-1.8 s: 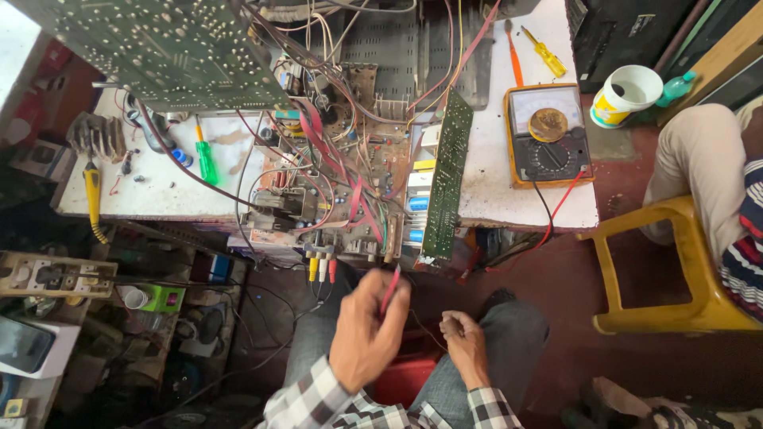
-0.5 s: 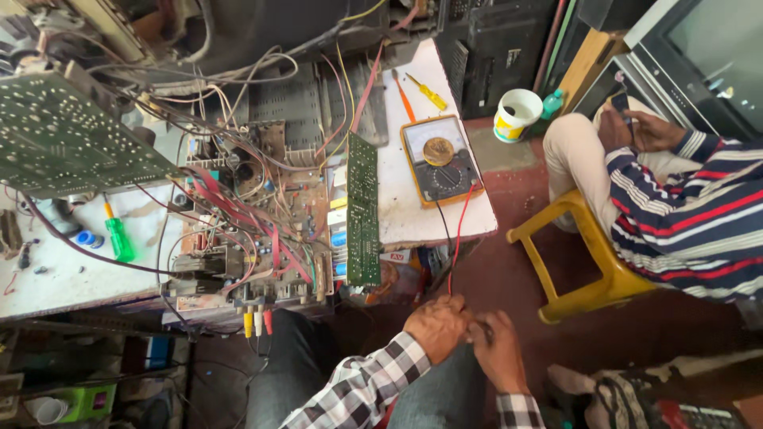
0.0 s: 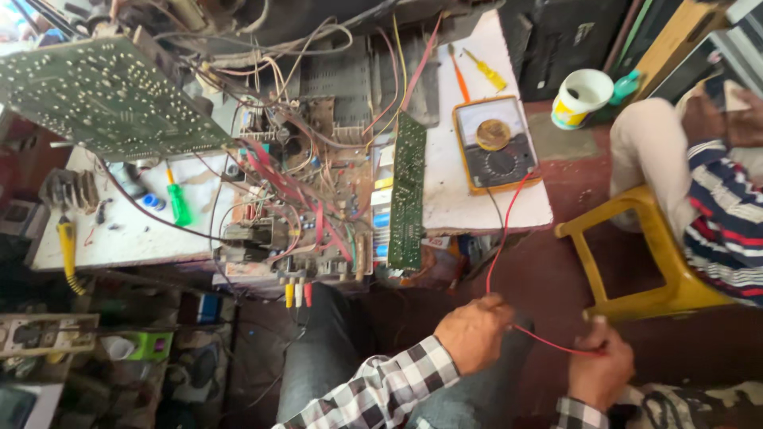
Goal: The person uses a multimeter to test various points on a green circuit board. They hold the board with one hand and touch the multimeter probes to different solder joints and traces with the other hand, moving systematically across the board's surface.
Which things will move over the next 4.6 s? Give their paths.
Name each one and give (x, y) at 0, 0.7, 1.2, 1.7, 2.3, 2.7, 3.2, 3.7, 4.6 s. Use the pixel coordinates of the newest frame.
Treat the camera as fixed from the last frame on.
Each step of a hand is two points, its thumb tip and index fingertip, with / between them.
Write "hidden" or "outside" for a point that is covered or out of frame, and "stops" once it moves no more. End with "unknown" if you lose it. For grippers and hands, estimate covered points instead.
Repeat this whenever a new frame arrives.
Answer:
narrow green circuit board: (408, 191) (408, 191) (408, 191) (414, 191) (395, 186) (388, 191) (383, 187) (388, 186) (400, 182)
red multimeter probe: hidden (516, 378) (545, 305) (452, 292) (480, 263) (452, 249) (443, 243) (446, 248) (456, 220)
black multimeter probe: hidden (471, 321) (383, 268) (382, 239) (364, 241) (374, 246) (372, 243) (372, 244) (381, 245)
left hand: (505, 330)/(504, 325) (469, 336)/(479, 311) (382, 266)/(391, 256) (383, 251)/(380, 233) (361, 254)/(359, 241) (375, 256)/(372, 244) (378, 251)/(370, 240) (377, 253)/(370, 242) (383, 256)/(376, 246)
right hand: (598, 318)/(592, 322) (501, 402)/(498, 379) (528, 315)/(515, 297) (420, 271)/(421, 251) (461, 264)/(466, 243) (444, 258)/(452, 246) (435, 252)/(442, 235) (447, 253)/(449, 243) (478, 210)/(463, 214)

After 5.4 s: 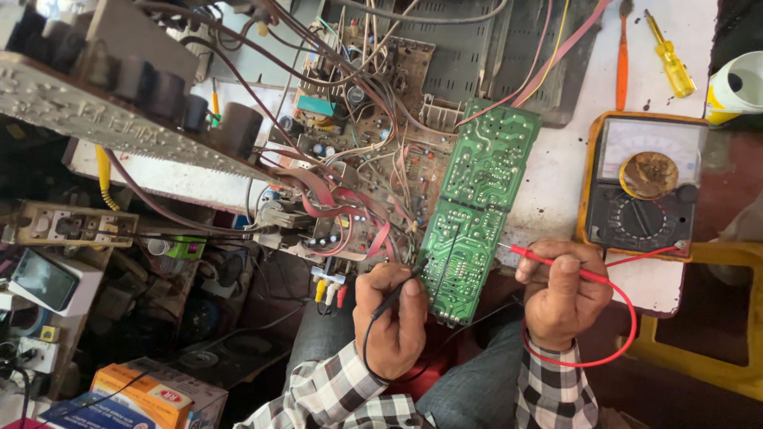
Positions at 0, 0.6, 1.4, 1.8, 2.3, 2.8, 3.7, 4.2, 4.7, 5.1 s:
narrow green circuit board: (475, 210) (477, 210) (473, 218) (470, 220) (465, 220) (458, 210) (470, 218) stops
red multimeter probe: (534, 256) (534, 258) (497, 266) (461, 268) (456, 269) (448, 262) (455, 266) (453, 259) (448, 261) (454, 257)
black multimeter probe: (411, 274) (410, 275) (409, 280) (407, 282) (405, 283) (391, 280) (410, 281) (406, 284) (399, 284) (400, 285)
right hand: (572, 264)/(548, 252) (573, 268)/(547, 254) (502, 278)/(507, 263) (458, 270)/(464, 259) (452, 271)/(458, 260) (445, 265)/(450, 253) (450, 268)/(455, 256) (446, 262)/(453, 249) (443, 263)/(450, 250) (451, 261)/(456, 249)

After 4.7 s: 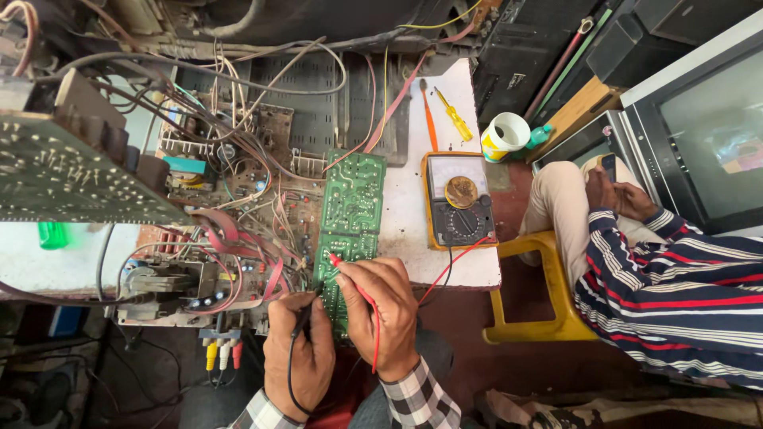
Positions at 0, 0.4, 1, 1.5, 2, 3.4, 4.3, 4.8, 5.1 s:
red multimeter probe: (346, 272) (350, 267) (412, 268) (388, 272) (380, 265) (413, 255) (408, 277) (402, 279) (401, 279)
black multimeter probe: (306, 311) (308, 310) (315, 302) (315, 304) (315, 303) (320, 295) stops
left hand: (319, 305)/(308, 299) (322, 303)/(311, 294) (326, 302)/(315, 293) (325, 300)/(315, 293) (326, 301)/(315, 294) (330, 295)/(321, 288) stops
right hand: (342, 275)/(346, 262) (348, 272)/(350, 260) (422, 269)/(417, 262) (385, 274)/(387, 266) (373, 270)/(378, 260) (418, 263)/(415, 253) (412, 280)/(412, 270) (406, 280)/(405, 272) (404, 280)/(403, 272)

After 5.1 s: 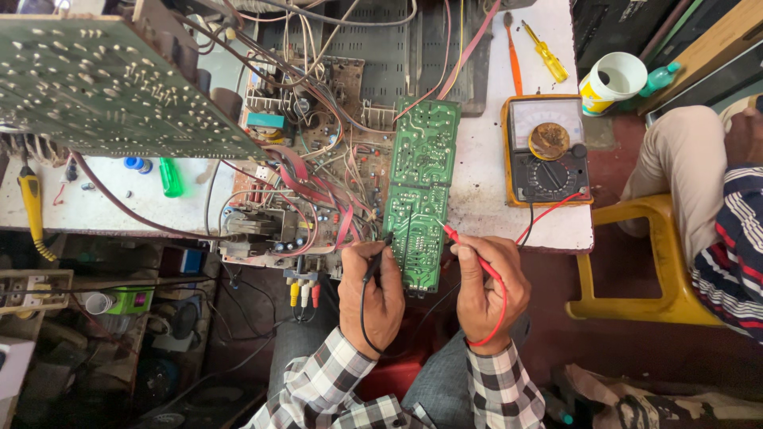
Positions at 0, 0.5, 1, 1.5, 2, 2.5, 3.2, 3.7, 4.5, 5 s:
red multimeter probe: (460, 242) (443, 242) (452, 243) (443, 237) stops
black multimeter probe: (379, 254) (362, 260) (374, 257) (378, 256) stops
right hand: (464, 244)/(464, 234) (442, 244)/(443, 236) (451, 245)/(452, 237) (437, 240)/(444, 228) stops

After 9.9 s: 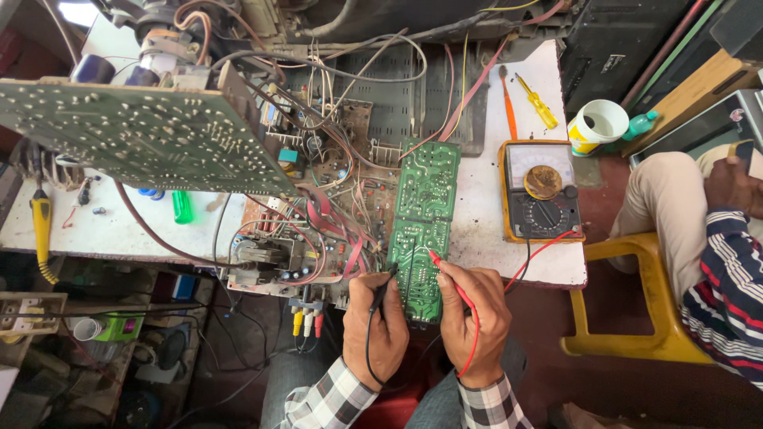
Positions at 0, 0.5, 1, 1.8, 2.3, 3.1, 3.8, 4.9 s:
narrow green circuit board: (424, 225) (424, 230) (424, 229) (442, 230) (448, 220) (435, 225) stops
red multimeter probe: (445, 268) (471, 273) (460, 288) (466, 287) (600, 181) (479, 281) (461, 291) (472, 298)
black multimeter probe: (384, 286) (383, 286) (383, 281) (406, 247) (428, 252) (391, 248) (393, 236) (399, 207)
small round golden tin: (542, 182) (542, 182) (542, 182) (542, 182) (541, 178) (506, 232) stops
left hand: (393, 287)/(384, 279) (392, 287)/(385, 278) (391, 282)/(384, 274) (418, 250)/(412, 248) (440, 254)/(433, 243) (402, 249)/(397, 243) (403, 239)/(400, 233) (402, 211)/(401, 204)
right hand: (440, 275)/(444, 261) (468, 285)/(469, 268) (444, 300)/(455, 283) (462, 295)/(462, 282) (535, 194)/(573, 174) (453, 292)/(458, 274) (432, 315)/(442, 286) (438, 316)/(450, 299)

